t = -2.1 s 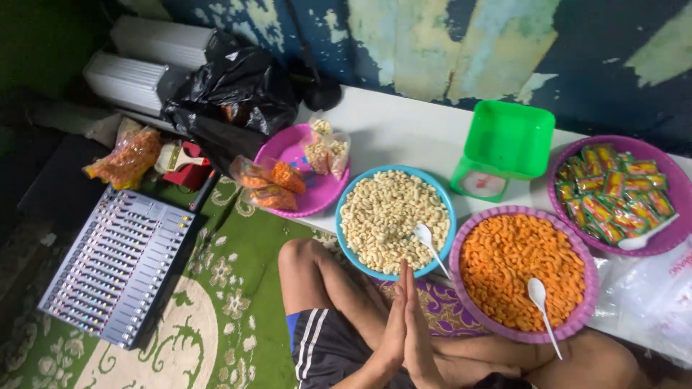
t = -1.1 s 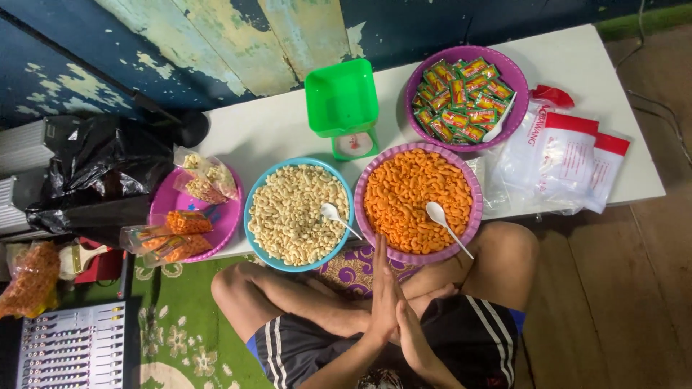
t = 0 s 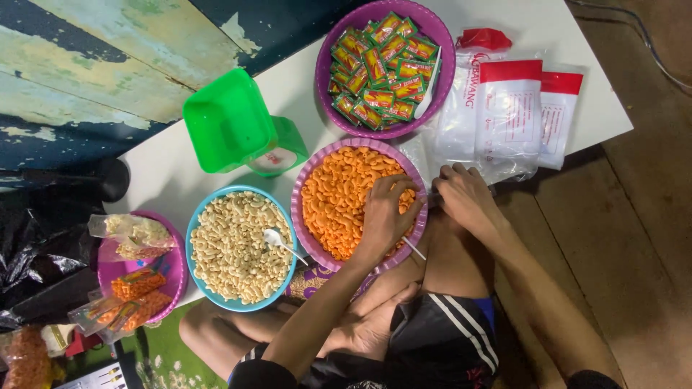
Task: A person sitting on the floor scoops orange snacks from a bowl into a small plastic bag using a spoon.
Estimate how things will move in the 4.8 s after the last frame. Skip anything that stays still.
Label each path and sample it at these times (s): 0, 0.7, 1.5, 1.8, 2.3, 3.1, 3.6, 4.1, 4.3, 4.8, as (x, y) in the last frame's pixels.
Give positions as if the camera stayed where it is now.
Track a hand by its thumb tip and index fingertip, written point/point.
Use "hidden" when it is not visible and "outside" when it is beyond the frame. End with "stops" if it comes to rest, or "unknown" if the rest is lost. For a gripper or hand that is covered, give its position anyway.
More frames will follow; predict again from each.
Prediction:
small clear plastic bag: hidden (443, 166) (444, 168) (456, 153) (466, 153) (457, 197) (354, 264) (309, 299) (294, 317) (293, 316)
left hand: (420, 201)/(417, 192) (440, 191)/(419, 164) (434, 187)/(432, 160) (440, 188)/(432, 169) (458, 202)/(441, 182) (434, 229)/(418, 201) (373, 309)/(349, 289) (292, 318)/(289, 316) (277, 329)/(279, 323) (293, 337)/(299, 344)
right hand: (444, 200)/(440, 189) (459, 173)/(462, 169) (469, 170)/(473, 165) (486, 152)/(492, 152) (503, 150)/(509, 153) (469, 198)/(485, 188) (359, 287)/(369, 282) (324, 320)/(330, 312) (304, 333)/(311, 330) (319, 346)/(314, 338)

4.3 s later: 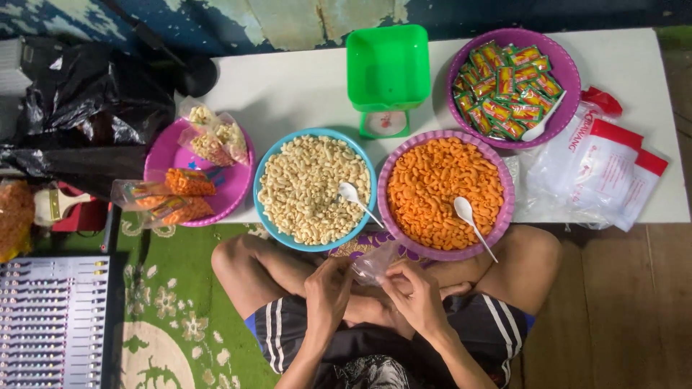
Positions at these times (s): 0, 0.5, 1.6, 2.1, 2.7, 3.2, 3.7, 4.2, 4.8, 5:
small clear plastic bag: (374, 264) (361, 265) (368, 279) (367, 276) (373, 279) (378, 271) (383, 264) (379, 258) (383, 273) (378, 277)
left hand: (354, 268)/(355, 264) (358, 282)/(363, 291) (375, 288)/(367, 296) (353, 288)/(348, 282) (365, 281)/(370, 285) (367, 286)/(364, 280) (369, 277)/(361, 279) (365, 279)/(361, 278) (364, 282)/(368, 281) (369, 279)/(372, 284)
right hand: (381, 281)/(386, 280) (377, 301)/(375, 292) (378, 294)/(375, 290) (383, 286)/(382, 289) (386, 275)/(386, 284) (382, 293)/(393, 286) (397, 279)/(393, 281) (401, 272)/(400, 271) (395, 280)/(388, 278) (396, 287)/(394, 278)

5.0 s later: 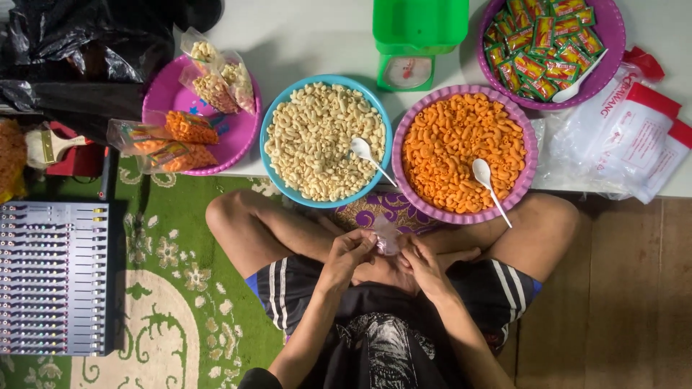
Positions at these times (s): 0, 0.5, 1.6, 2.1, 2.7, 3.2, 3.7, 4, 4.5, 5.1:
left hand: (377, 237)/(380, 242) (367, 230)/(372, 236) (366, 241)/(364, 245) (371, 244)/(368, 241) (379, 245)/(378, 245) (370, 229)/(374, 234) (377, 250)/(372, 240) (363, 244)/(362, 246) (371, 245)/(370, 242) (365, 238)/(367, 244)
right hand: (401, 247)/(399, 238) (404, 232)/(403, 239) (395, 246)/(404, 250) (405, 233)/(404, 234) (401, 243)/(397, 243) (405, 241)/(406, 240) (404, 252)/(414, 244) (398, 244)/(406, 255) (398, 236)/(397, 237) (401, 240)/(398, 249)

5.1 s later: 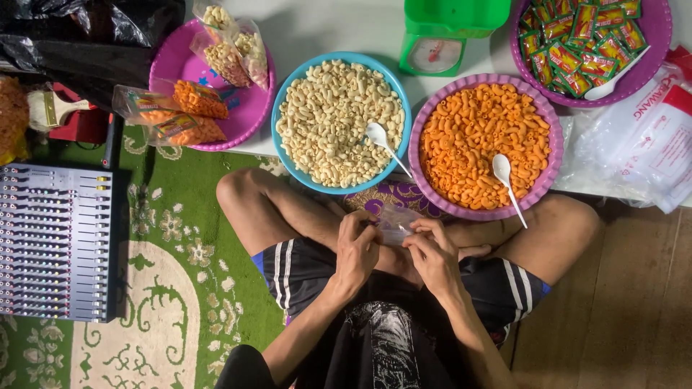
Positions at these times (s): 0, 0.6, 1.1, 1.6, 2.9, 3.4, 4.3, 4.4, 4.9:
small clear plastic bag: (396, 224) (396, 231) (395, 236) (397, 235) (412, 227) (404, 225) (421, 209) (425, 205) (438, 187)
white plastic spoon: (508, 186) (508, 186) (508, 186) (508, 186) (508, 186) (507, 184) (531, 169) (540, 165) (519, 165)
left hand: (375, 231)/(377, 237) (397, 242)/(399, 222) (409, 265)/(410, 225) (405, 265)/(405, 223) (422, 258)/(410, 200) (424, 249)/(408, 206) (442, 234)/(422, 192) (448, 229)/(428, 186) (462, 212)/(437, 168)
right hand: (412, 236)/(408, 245) (410, 247)/(409, 233) (412, 247)/(404, 238) (416, 250)/(410, 247) (416, 250)/(413, 244) (512, 207)/(530, 206) (545, 182)/(542, 179) (549, 180)/(547, 178) (530, 170)/(526, 171)

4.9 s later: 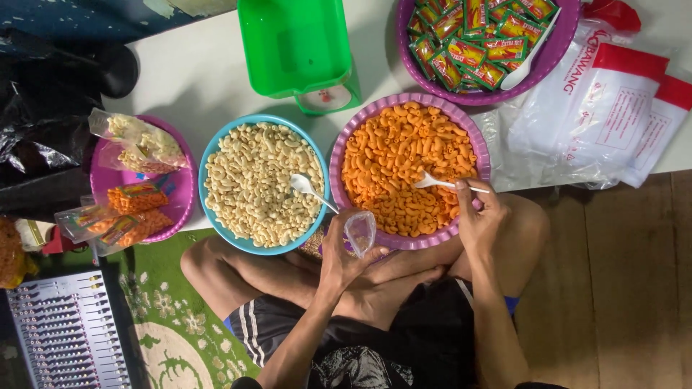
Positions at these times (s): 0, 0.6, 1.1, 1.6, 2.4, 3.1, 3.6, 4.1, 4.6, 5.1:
small clear plastic bag: (360, 232) (356, 257) (354, 274) (333, 285) (322, 269) (346, 263) (356, 257) (362, 256) (351, 260) (343, 281)
white plastic spoon: (443, 184) (449, 203) (391, 273) (326, 302) (459, 235) (448, 218) (449, 218) (430, 240) (352, 287) (334, 310)
left hand: (389, 253)/(357, 211) (383, 275)/(356, 237) (386, 294)/(355, 254) (354, 300)/(335, 264) (350, 283)/(318, 254) (374, 279)/(344, 244) (382, 275)/(353, 238) (391, 276)/(362, 237) (377, 280)/(349, 239) (364, 296)/(342, 259)
right hand: (460, 182)/(457, 185) (480, 204)/(476, 204) (417, 268)/(418, 265) (354, 316)/(341, 311) (487, 242)/(484, 242) (470, 219)/(465, 217) (478, 222)/(474, 220) (464, 241)/(458, 239) (378, 310)/(375, 305) (352, 322)/(348, 316)

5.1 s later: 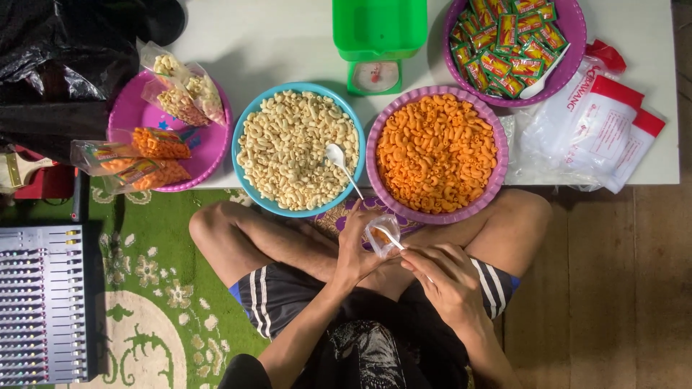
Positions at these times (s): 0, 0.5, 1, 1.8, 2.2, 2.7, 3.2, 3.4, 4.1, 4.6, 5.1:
small clear plastic bag: (382, 234) (368, 221) (386, 217) (403, 215) (395, 217) (391, 220) (392, 222) (388, 223) (381, 232) (382, 236) (398, 255)
white plastic spoon: (395, 241) (488, 206) (491, 197) (469, 189) (473, 195) (469, 202) (431, 220) (417, 230) (388, 241) (414, 229) hidden
left hand: (401, 249)/(382, 215) (394, 238)/(368, 205) (410, 234)/(386, 201) (424, 234)/(402, 198) (418, 236)/(395, 201) (413, 240)/(390, 204) (412, 240)/(390, 205) (409, 242)/(389, 208) (401, 248)/(382, 216) (401, 248)/(376, 220) (410, 274)/(396, 225)
right hand: (402, 261)/(403, 251) (511, 218)/(506, 220) (501, 200)/(499, 201) (489, 194)/(484, 193) (496, 197)/(489, 197) (498, 207)/(492, 205) (459, 224)/(455, 220) (425, 237)/(420, 233) (408, 253)/(397, 253) (410, 234)/(415, 234) (405, 235)/(402, 241)

